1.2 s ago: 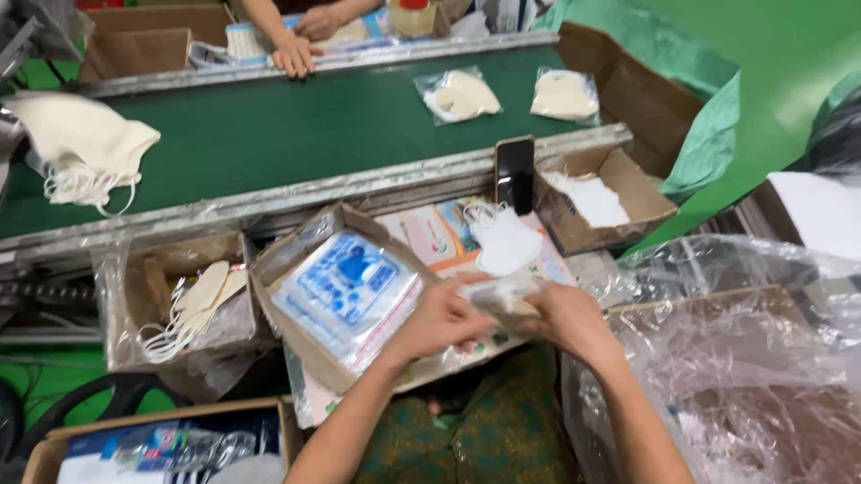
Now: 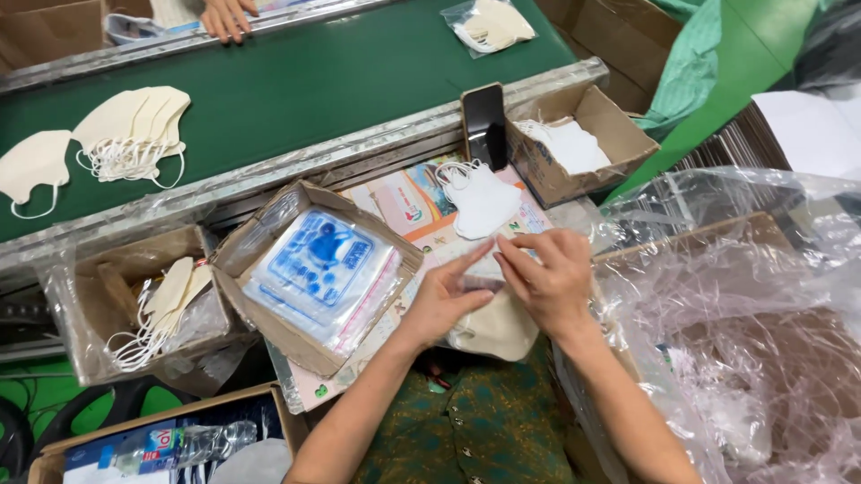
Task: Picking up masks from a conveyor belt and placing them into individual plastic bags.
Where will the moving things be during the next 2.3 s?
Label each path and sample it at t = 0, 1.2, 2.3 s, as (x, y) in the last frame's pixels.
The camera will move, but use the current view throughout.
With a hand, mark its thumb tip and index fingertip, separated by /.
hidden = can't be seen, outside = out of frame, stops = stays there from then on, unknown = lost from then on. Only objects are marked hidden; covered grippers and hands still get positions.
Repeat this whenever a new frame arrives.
clear plastic bag of cream masks: (492, 317) (507, 327) hidden
left hand: (490, 299)/(491, 244) (479, 299)/(493, 263) (289, 305)/(253, 275)
right hand: (502, 256)/(500, 240) (562, 307)/(544, 291) (494, 171)/(493, 141)

